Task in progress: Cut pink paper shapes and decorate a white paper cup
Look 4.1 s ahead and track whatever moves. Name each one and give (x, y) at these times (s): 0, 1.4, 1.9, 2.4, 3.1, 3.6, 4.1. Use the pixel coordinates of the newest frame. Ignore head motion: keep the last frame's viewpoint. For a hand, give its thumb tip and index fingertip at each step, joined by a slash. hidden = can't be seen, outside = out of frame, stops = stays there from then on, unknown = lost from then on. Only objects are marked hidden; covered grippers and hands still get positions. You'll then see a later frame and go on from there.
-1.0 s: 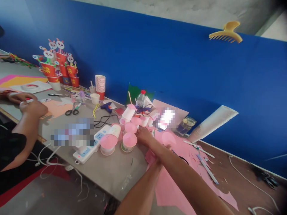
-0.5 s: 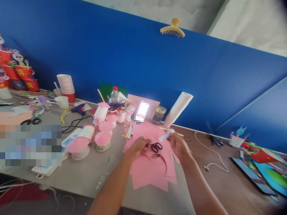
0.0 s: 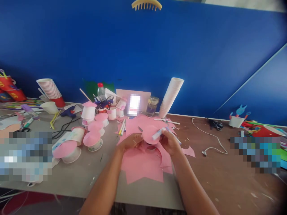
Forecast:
white glue pen: (158, 134) (174, 130) (152, 145) (155, 136) (152, 133) (143, 130) (145, 132)
pink paper circle: (150, 134) (167, 129) (148, 148) stops
black-handled scissors: (150, 145) (160, 133) (160, 131) stops
curved pink paper offcut: (165, 157) (166, 147) (175, 146) stops
left hand: (145, 136)/(145, 144) (151, 148)/(158, 147) (143, 132)/(144, 134) (152, 143)/(152, 138) (152, 137)/(152, 134) (148, 134)/(148, 132) (151, 137)/(151, 135)
right hand: (162, 130)/(162, 131) (178, 128)/(178, 127) (153, 139)/(156, 144) (158, 133)/(159, 136) (170, 130)/(168, 130) (153, 137)/(151, 134) (151, 138)/(147, 132)

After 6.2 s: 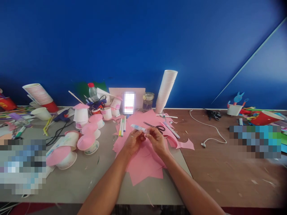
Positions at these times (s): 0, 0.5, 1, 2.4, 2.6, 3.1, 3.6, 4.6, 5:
white glue pen: (139, 128) (139, 128) (137, 127) (160, 128) (155, 135) (157, 138) (158, 138) (161, 139) (161, 140)
left hand: (143, 131)/(142, 132) (144, 131)/(143, 132) (141, 129)/(142, 130) (141, 147)/(145, 143) (140, 148)/(145, 143) (141, 145)/(144, 136) (139, 144)/(140, 139) (143, 152)/(144, 143) (140, 150)/(141, 147)
right hand: (147, 134)/(147, 131) (149, 134)/(148, 132) (151, 132)/(149, 128) (159, 128)/(158, 126) (155, 134)/(151, 132) (155, 142)/(153, 133) (157, 142)/(154, 132) stops

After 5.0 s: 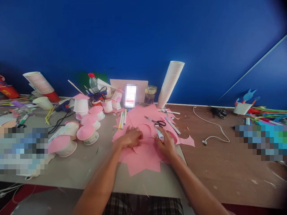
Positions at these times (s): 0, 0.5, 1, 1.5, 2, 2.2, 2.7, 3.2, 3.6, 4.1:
white glue pen: (160, 134) (161, 129) (163, 129) (164, 129) (164, 131) (163, 131) (155, 135) (150, 135) (149, 135) (150, 138)
pink paper circle: (146, 138) (149, 136) (151, 131) (143, 134) (144, 135) (144, 135) (143, 140) stops
left hand: (139, 143)/(140, 140) (146, 135)/(149, 127) (145, 133)/(146, 131) (133, 132)/(140, 134) (138, 133)/(143, 133) (140, 134)/(144, 134) (138, 134)/(146, 131) stops
right hand: (157, 135)/(156, 127) (154, 136)/(157, 124) (160, 136)/(161, 123) (162, 135)/(162, 124) (162, 134)/(161, 125) (161, 134)/(160, 127) (156, 134)/(153, 131) (150, 136)/(149, 134) (149, 137)/(148, 135) (151, 138)/(150, 138)

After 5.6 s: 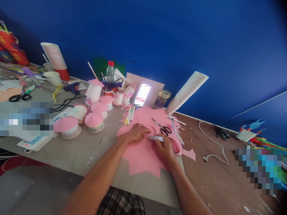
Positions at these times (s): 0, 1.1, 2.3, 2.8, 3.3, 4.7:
white glue pen: (156, 139) (155, 141) (166, 133) (157, 139) (158, 143) (163, 136)
right hand: (157, 139)/(155, 137) (156, 142)/(154, 141) (168, 136)/(165, 130) (155, 139)/(156, 137) (157, 143)/(156, 142) (165, 138)/(163, 133)

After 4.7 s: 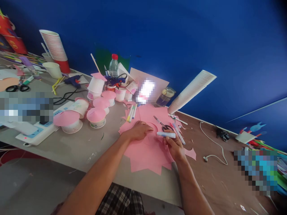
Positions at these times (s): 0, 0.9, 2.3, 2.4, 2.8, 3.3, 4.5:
white glue pen: (166, 135) (165, 139) (158, 138) (160, 139) (162, 136) (170, 137) (158, 137)
right hand: (168, 136)/(166, 132) (166, 136)/(163, 137) (158, 137)/(156, 137) (159, 138)/(157, 139) (163, 135)/(161, 134) (170, 136)/(167, 136) (157, 136)/(156, 134)

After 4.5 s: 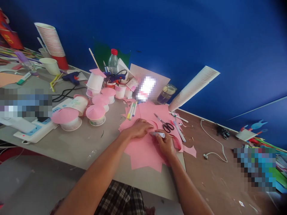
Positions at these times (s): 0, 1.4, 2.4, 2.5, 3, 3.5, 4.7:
white glue pen: (158, 134) (159, 136) (171, 126) (170, 128) (166, 128) (165, 129) (161, 131)
pink paper circle: (148, 136) (148, 136) (148, 136) (148, 136) (150, 132) (154, 130) (153, 124)
left hand: (147, 131)/(153, 129) (146, 132)/(153, 129) (148, 126)/(152, 126) (149, 127)/(151, 126) (145, 129)/(145, 126) (152, 125)/(151, 123) (149, 120)/(150, 115)
right hand: (157, 134)/(156, 132) (159, 135)/(156, 136) (168, 133)/(169, 123) (168, 133)/(175, 122) (166, 134)/(173, 123) (165, 134)/(170, 124) (161, 134)/(161, 130)

